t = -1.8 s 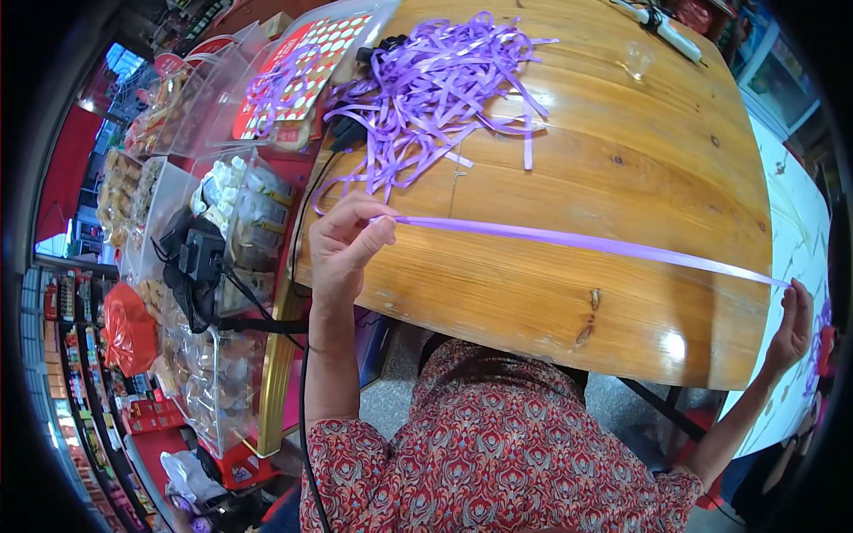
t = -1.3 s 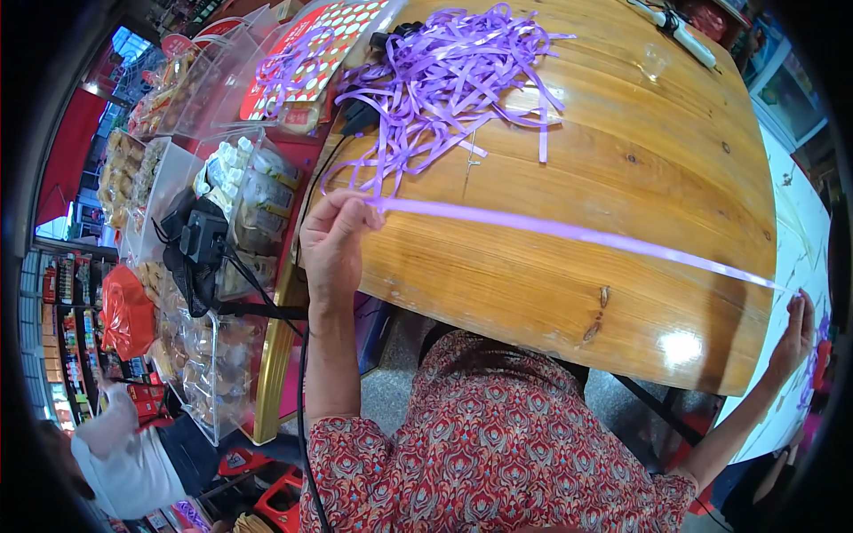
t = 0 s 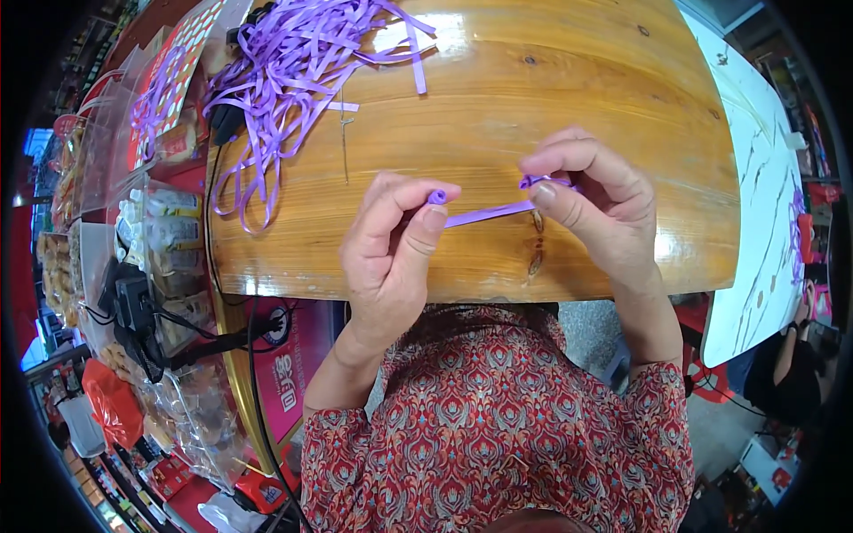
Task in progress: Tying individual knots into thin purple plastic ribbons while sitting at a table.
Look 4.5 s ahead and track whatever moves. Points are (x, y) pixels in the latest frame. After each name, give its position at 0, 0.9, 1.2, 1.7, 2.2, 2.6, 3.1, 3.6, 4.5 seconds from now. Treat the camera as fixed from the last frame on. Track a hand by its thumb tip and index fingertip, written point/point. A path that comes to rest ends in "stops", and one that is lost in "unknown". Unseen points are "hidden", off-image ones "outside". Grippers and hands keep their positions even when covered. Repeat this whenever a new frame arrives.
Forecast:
thin purple ribbon with clasp ends: (490, 212) (493, 219) (482, 213) (489, 188) (528, 184) (478, 209) (498, 267) (503, 261) (498, 221)
left hand: (439, 205)/(445, 191) (488, 229)/(480, 211) (475, 221)/(464, 197) (455, 187)/(457, 160) (458, 190)/(468, 156) (318, 180)/(343, 147) (413, 234)/(430, 218) (456, 232)/(464, 213) (480, 232)/(487, 222)
right hand: (537, 197)/(528, 165) (511, 232)/(509, 204) (514, 227)/(509, 191) (511, 214)/(530, 168) (459, 217)/(458, 182) (526, 237)/(495, 232) (551, 314)/(524, 236) (559, 237)/(536, 207) (502, 258)/(505, 205)

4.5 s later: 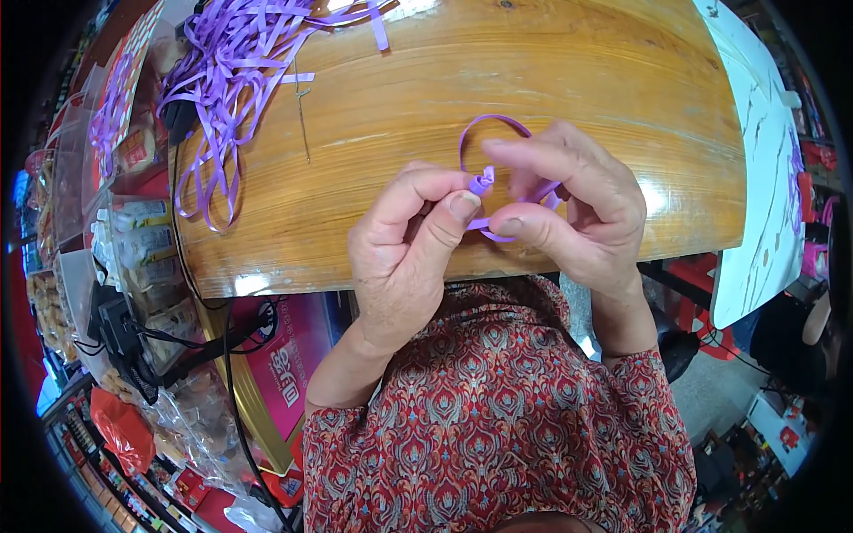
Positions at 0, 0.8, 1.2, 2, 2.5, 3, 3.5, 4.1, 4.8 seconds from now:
thin purple ribbon with clasp ends: (482, 184) (491, 208) (497, 225) (517, 203) (516, 207) (507, 187) (499, 195) (505, 199) (510, 202)
left hand: (462, 199)/(469, 186) (473, 220)/(472, 198) (465, 211)/(463, 191) (459, 192)/(457, 175) (465, 184)/(464, 162) (478, 200)/(477, 178) (482, 210)/(483, 183) (489, 215)/(490, 188) (493, 215)/(496, 190)
right hand: (492, 229)/(489, 165) (491, 248)/(483, 193) (531, 209)/(525, 156) (546, 160)/(543, 129) (542, 169)/(532, 146) (521, 192)/(527, 172) (519, 208)/(515, 180) (523, 208)/(527, 182) (524, 213)/(530, 191)

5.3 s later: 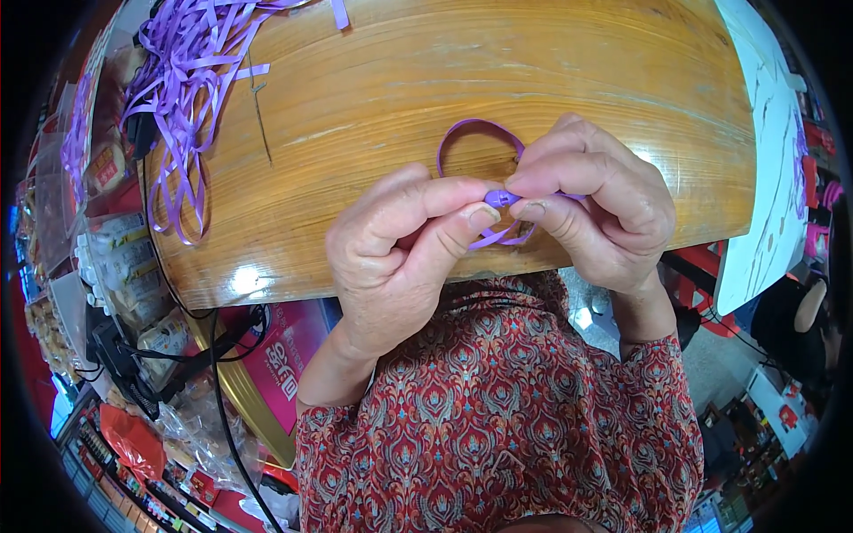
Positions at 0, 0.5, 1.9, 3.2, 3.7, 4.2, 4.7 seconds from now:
thin purple ribbon with clasp ends: (498, 199) (501, 200) (508, 218) (508, 204) (504, 217) (505, 217) (495, 187)
left hand: (485, 216)/(487, 188) (490, 221)/(487, 193) (495, 231)/(490, 207) (509, 232)/(496, 189) (484, 240)/(486, 201) (458, 250)/(486, 204) (483, 214)/(470, 174)
right hand: (516, 210)/(525, 184) (521, 216)/(529, 187) (526, 221)/(528, 193) (537, 213)/(530, 166) (526, 228)/(520, 191) (520, 221)/(524, 224) (510, 224)/(494, 128)

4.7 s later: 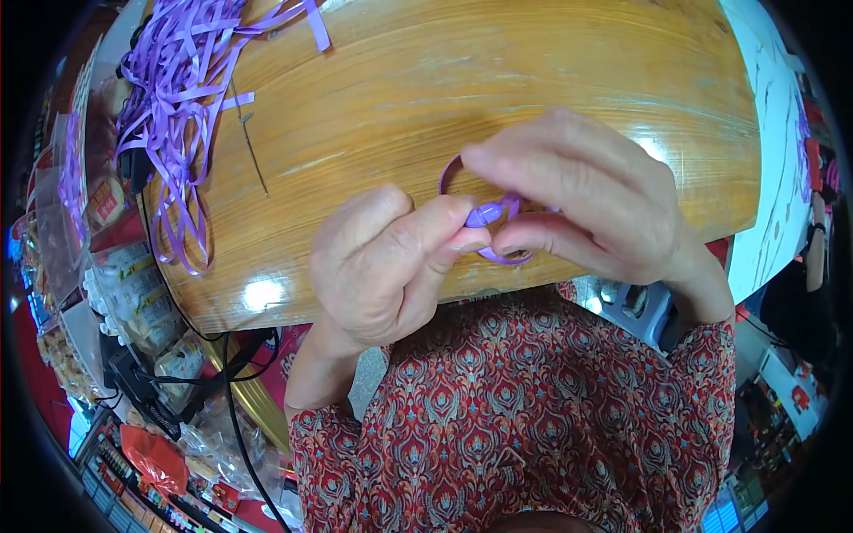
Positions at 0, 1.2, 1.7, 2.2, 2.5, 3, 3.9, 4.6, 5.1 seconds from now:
thin purple ribbon with clasp ends: (488, 213) (481, 224) (495, 268) (481, 220) (482, 211) (503, 246) (513, 287) (550, 289) (510, 267)
left hand: (478, 238)/(462, 202) (470, 245)/(462, 211) (461, 278)/(482, 247) (467, 244)/(453, 204) (473, 232)/(461, 199) (504, 264)/(493, 225) (537, 354)/(526, 345) (516, 225)/(533, 208) (453, 166)/(470, 150)
right hand: (504, 248)/(482, 156) (517, 239)/(491, 186) (504, 267)/(510, 290) (513, 195)/(485, 245) (509, 221)/(485, 217) (535, 256)/(524, 215) (554, 342)/(558, 342) (551, 253)/(529, 140) (587, 193)/(566, 161)

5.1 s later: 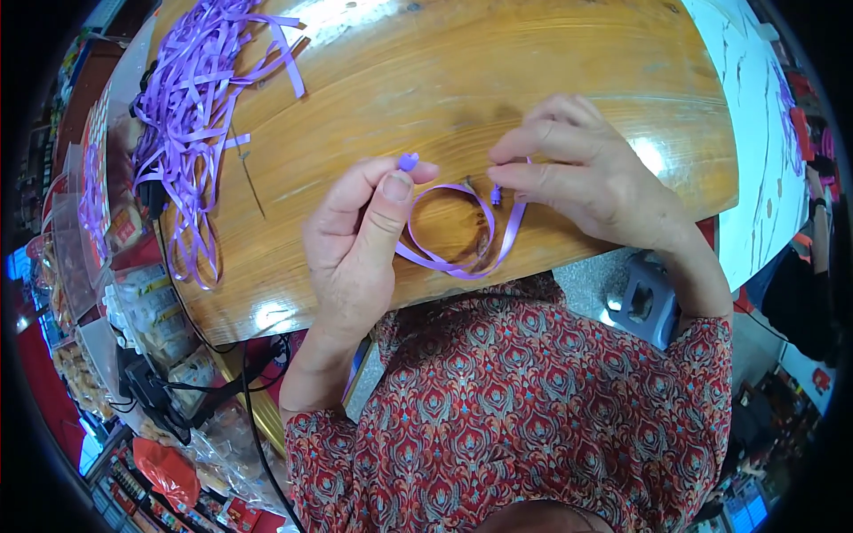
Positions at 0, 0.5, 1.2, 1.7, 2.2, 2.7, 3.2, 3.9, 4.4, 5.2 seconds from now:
thin purple ribbon with clasp ends: (461, 266) (480, 252) (461, 244) (452, 240) (457, 233) (455, 232) (458, 237) (460, 224) (466, 235) (438, 208)
left hand: (398, 184)/(416, 169) (435, 231)/(441, 206) (454, 261)/(447, 241) (448, 256)/(442, 235) (446, 247)/(445, 222) (446, 248)/(441, 224) (459, 247)/(451, 232) (453, 237)/(449, 217) (458, 244)/(451, 225) (431, 221)/(423, 189)
right hand: (536, 195)/(507, 168) (522, 217)/(513, 189) (485, 251)/(477, 223) (490, 241)/(474, 224) (482, 240)/(470, 213) (480, 237)/(469, 211) (484, 243)/(473, 220) (480, 234)/(466, 197) (482, 242)/(474, 215) (469, 212)/(447, 187)

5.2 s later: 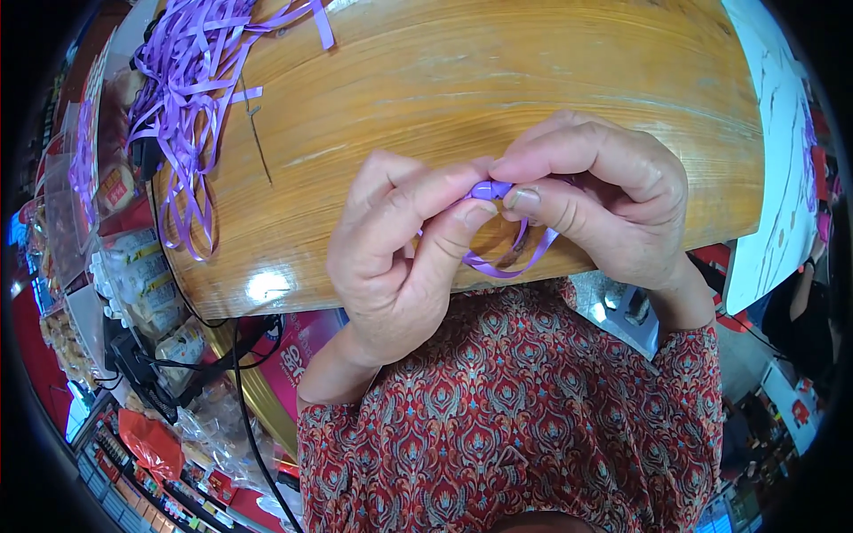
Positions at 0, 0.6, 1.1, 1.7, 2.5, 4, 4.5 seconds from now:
thin purple ribbon with clasp ends: (490, 193) (492, 185) (492, 193) (486, 207) (499, 229) (501, 225) (514, 216)
left hand: (478, 207)/(475, 169) (474, 204)/(471, 165) (481, 212)/(467, 179) (474, 221)/(469, 192) (490, 242)/(494, 217) (503, 239)/(491, 215) (507, 226)/(506, 210)
right hand: (525, 204)/(508, 172) (521, 201)/(511, 171) (520, 208)/(514, 175) (511, 220)/(511, 186) (522, 238)/(523, 202) (518, 239)/(523, 204) (524, 230)/(530, 195)

